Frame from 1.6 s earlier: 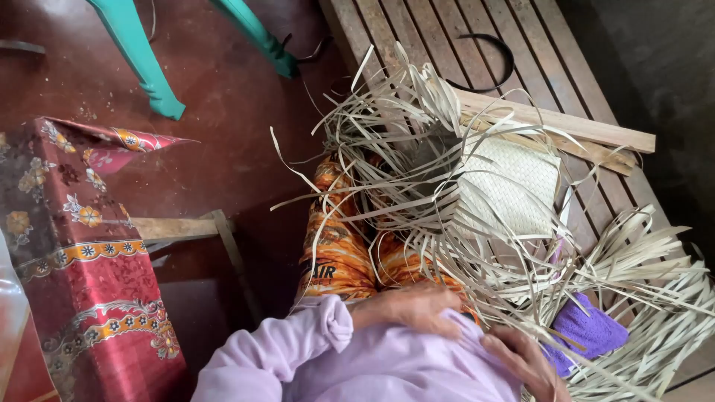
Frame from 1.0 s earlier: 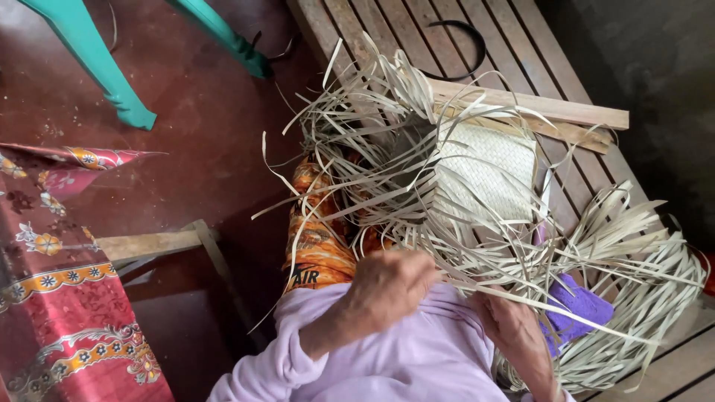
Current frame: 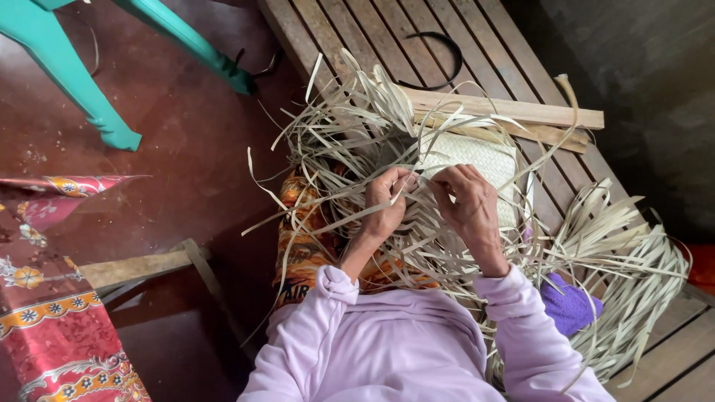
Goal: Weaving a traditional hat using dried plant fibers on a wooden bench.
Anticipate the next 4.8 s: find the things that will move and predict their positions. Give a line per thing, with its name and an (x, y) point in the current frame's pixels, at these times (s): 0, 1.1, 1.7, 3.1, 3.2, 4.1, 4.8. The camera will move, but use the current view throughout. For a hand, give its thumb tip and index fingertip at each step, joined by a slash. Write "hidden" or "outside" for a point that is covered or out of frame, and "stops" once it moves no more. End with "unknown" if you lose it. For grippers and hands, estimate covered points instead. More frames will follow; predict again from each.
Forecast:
left hand: (413, 173)/(420, 176) (420, 184)/(420, 186) (422, 189)/(421, 199) (418, 195)/(419, 206) (416, 194)/(417, 206) (415, 193)/(418, 188) (417, 188)/(415, 197)
right hand: (431, 183)/(435, 187) (449, 216)/(445, 233) (437, 209)/(442, 205) (515, 209)/(480, 230) (632, 171)/(557, 195) (430, 205)/(424, 192) (433, 229)/(435, 224)

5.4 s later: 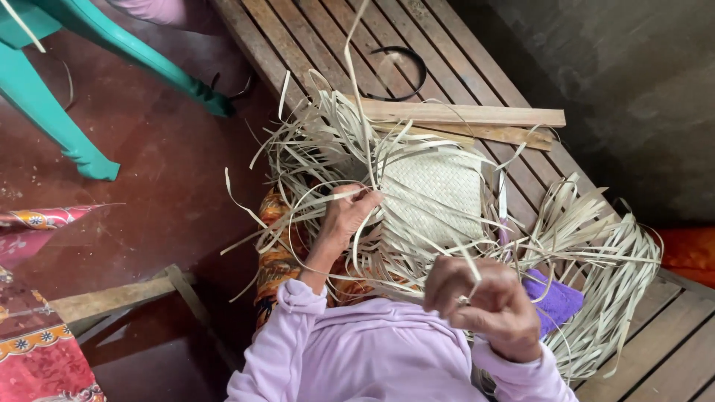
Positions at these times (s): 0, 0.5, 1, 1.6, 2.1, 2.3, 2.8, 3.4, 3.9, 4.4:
left hand: (380, 196)/(359, 189) (369, 206)/(361, 201) (366, 220)/(365, 227) (366, 215)/(365, 217) (367, 221)/(372, 214) (370, 222)/(375, 228) (374, 221)/(377, 226) (371, 224)/(373, 229) (378, 222)/(374, 227) (375, 218)/(383, 226)
right hand: (450, 319)/(440, 318) (438, 242)/(426, 229) (442, 274)/(433, 260) (415, 228)/(407, 216) (369, 217)/(367, 206) (371, 225)/(375, 221) (402, 223)/(404, 227) (384, 229)/(383, 236) (371, 203)/(379, 216) (378, 217)/(378, 210)

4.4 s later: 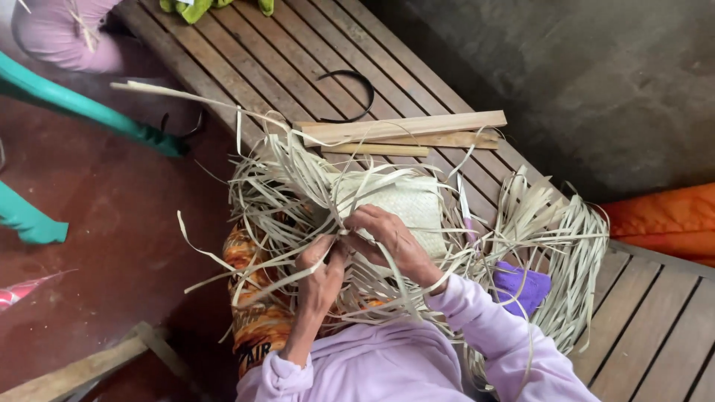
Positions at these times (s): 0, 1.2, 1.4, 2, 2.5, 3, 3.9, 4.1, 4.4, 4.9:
partly woven straw hat with loose fiber ends: (371, 221) (382, 216) (383, 216) (380, 214) (377, 216) (389, 218) (366, 221) (365, 215) stops
right hand: (346, 241)/(344, 234) (353, 246)/(369, 245) (356, 250)/(367, 255) (360, 243)/(363, 235) (355, 249)/(356, 242) (437, 197)/(429, 201) (395, 236)/(395, 221) (354, 293)/(347, 287) (347, 239)/(332, 213) (339, 236)/(336, 223)

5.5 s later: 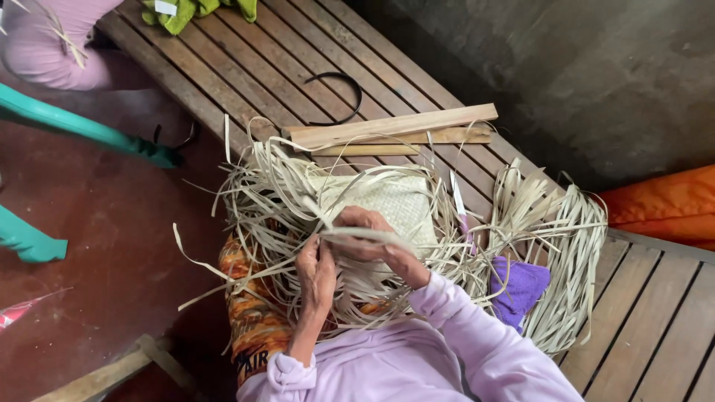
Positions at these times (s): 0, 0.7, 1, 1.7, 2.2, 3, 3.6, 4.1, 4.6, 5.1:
partly woven straw hat with loose fiber ends: (360, 219) (359, 224) (362, 223) (364, 227) (386, 247) (386, 245) (386, 247) (387, 255) (387, 250) (386, 243)
left hand: (323, 240)/(338, 241) (333, 241)/(332, 254) (338, 245)/(333, 258) (329, 242)/(327, 262) (348, 251)/(351, 255) (344, 256)/(350, 255) (346, 261)/(348, 273) (347, 274)/(347, 283) stops
right hand: (331, 234)/(330, 231) (473, 270)/(474, 263) (356, 205)/(355, 197) (364, 188)/(369, 178) (398, 209)/(408, 221) (396, 215)/(404, 204) (401, 213)/(401, 216) (399, 243)/(406, 231) (372, 292)/(371, 265) (367, 289)/(358, 258)

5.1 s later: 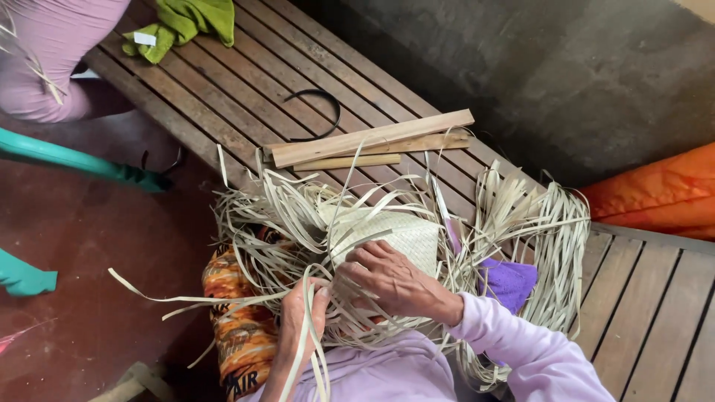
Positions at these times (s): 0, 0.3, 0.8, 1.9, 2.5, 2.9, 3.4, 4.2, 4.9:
partly woven straw hat with loose fiber ends: (366, 252) (365, 247) (367, 238) (366, 242) (362, 233) stops
left hand: (328, 289)/(331, 293) (329, 285)/(330, 288) (321, 293)/(323, 287) (323, 283)/(327, 282) (319, 270)/(325, 260) (318, 263)/(330, 264) (320, 272)/(326, 264) (322, 271)/(330, 267) (328, 258)/(336, 269)
right hand: (349, 299)/(338, 269) (342, 283)/(325, 278) (331, 283)/(335, 282) (331, 269)/(330, 260) (331, 247)/(324, 240) (334, 263)/(336, 263) (335, 251)/(327, 250) (327, 247)/(329, 248) (335, 296)/(334, 291)

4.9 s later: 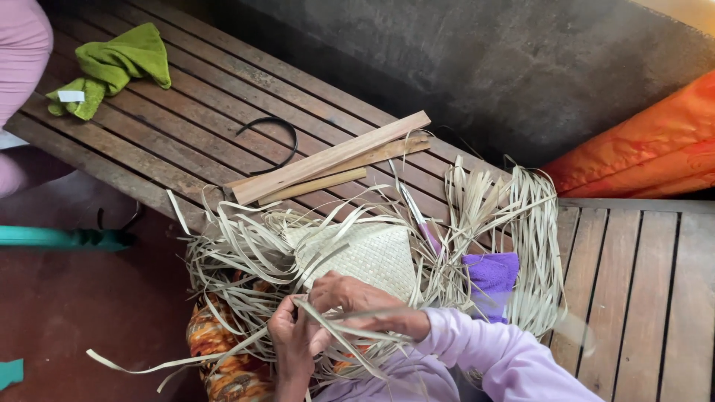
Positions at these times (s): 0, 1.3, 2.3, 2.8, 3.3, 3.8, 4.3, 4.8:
partly woven straw hat with loose fiber ends: (338, 269) (341, 265) (324, 283) (314, 293) (308, 300) (338, 277) (330, 285) (326, 288)
left hand: (306, 301)/(318, 307) (310, 302)/(299, 293) (306, 283)/(311, 308) (303, 280)/(302, 309) (301, 292)/(287, 317) (308, 299)/(313, 310) (300, 302)/(306, 311) (297, 304)/(308, 306)
right hand: (318, 348)/(318, 336) (298, 294)/(305, 295) (330, 334)/(343, 332) (453, 330)/(447, 325) (384, 336)/(367, 321) (332, 298)/(329, 296) (322, 300)/(312, 288) (299, 310)/(282, 301)

